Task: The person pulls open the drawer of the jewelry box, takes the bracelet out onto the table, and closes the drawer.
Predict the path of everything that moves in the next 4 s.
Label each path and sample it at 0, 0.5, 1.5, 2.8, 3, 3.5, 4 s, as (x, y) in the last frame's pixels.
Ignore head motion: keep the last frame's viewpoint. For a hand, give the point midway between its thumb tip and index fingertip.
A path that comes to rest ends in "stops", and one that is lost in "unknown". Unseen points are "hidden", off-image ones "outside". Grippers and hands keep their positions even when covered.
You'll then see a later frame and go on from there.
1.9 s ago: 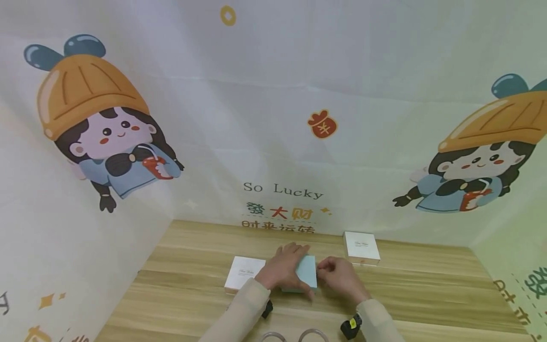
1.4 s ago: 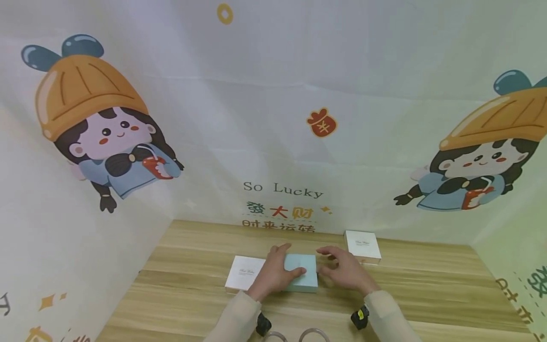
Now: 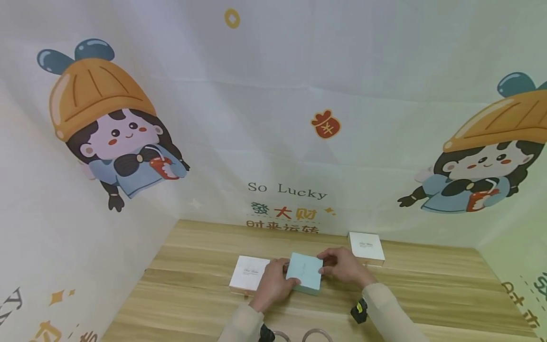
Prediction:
left hand: (287, 264) (286, 259) (287, 253) (301, 243) (311, 239) (331, 231) (342, 231)
right hand: (309, 259) (315, 266) (311, 283) (327, 261) (337, 255) (356, 244) (363, 244)

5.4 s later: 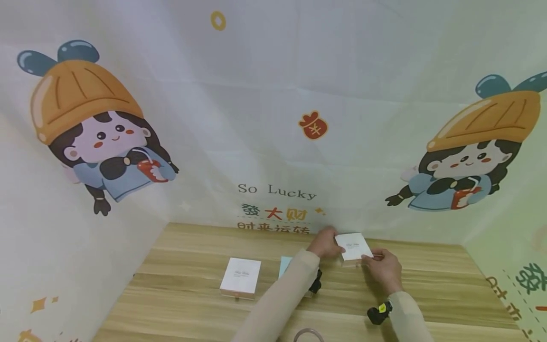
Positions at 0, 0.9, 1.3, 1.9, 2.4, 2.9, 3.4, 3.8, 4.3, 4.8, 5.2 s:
white jewelry box with drawer: (353, 248) (347, 258) (348, 265) (350, 268) (352, 268) stops
left hand: (330, 239) (323, 256) (326, 266) (327, 270) (336, 255) (342, 261) stops
right hand: (355, 249) (349, 248) (347, 248) (346, 248) (350, 247) (352, 256) (352, 261) (353, 262) (354, 262) stops

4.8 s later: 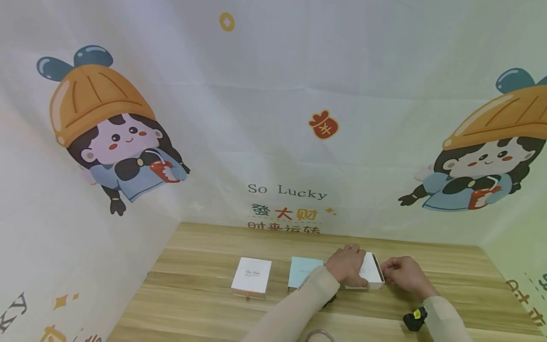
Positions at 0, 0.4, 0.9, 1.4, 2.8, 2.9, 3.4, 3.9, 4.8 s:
right hand: (369, 262) (370, 263) (376, 263) (382, 263) (389, 263) (389, 263) (390, 263) (390, 258) (370, 261)

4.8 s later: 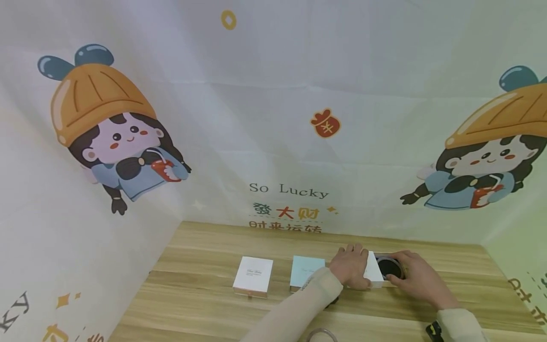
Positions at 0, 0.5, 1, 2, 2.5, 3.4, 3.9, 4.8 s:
pale bangle bracelet: (390, 269) (388, 267) (386, 267) (389, 265) (394, 268) (375, 317) (361, 334) (364, 336)
right hand: (372, 260) (366, 260) (365, 259) (366, 259) (370, 259) (351, 304) (337, 321) (347, 323)

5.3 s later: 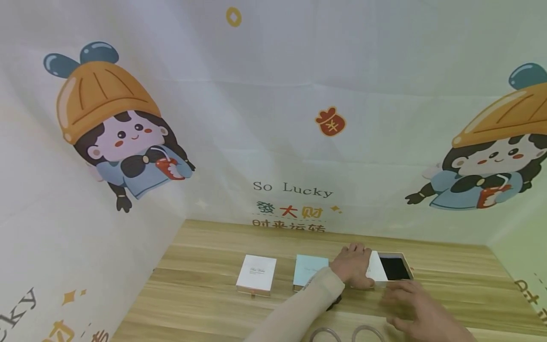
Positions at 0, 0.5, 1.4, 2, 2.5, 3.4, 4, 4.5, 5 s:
right hand: (368, 300) (377, 265) (400, 243) (396, 260) (394, 262) (393, 260) (383, 260) (376, 262) (369, 261)

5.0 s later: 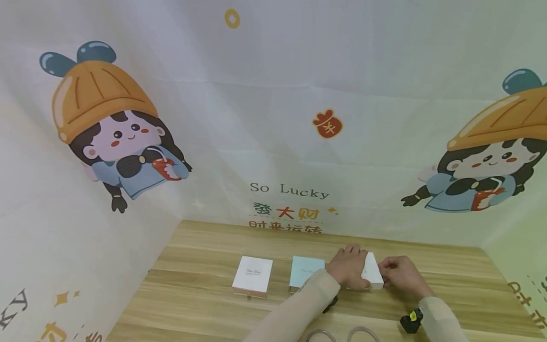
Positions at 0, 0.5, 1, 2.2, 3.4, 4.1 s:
left hand: (355, 262) (356, 262) (355, 252) (345, 264) (340, 256) (339, 252)
right hand: (365, 262) (365, 262) (363, 250) (358, 251) (368, 264) (369, 274)

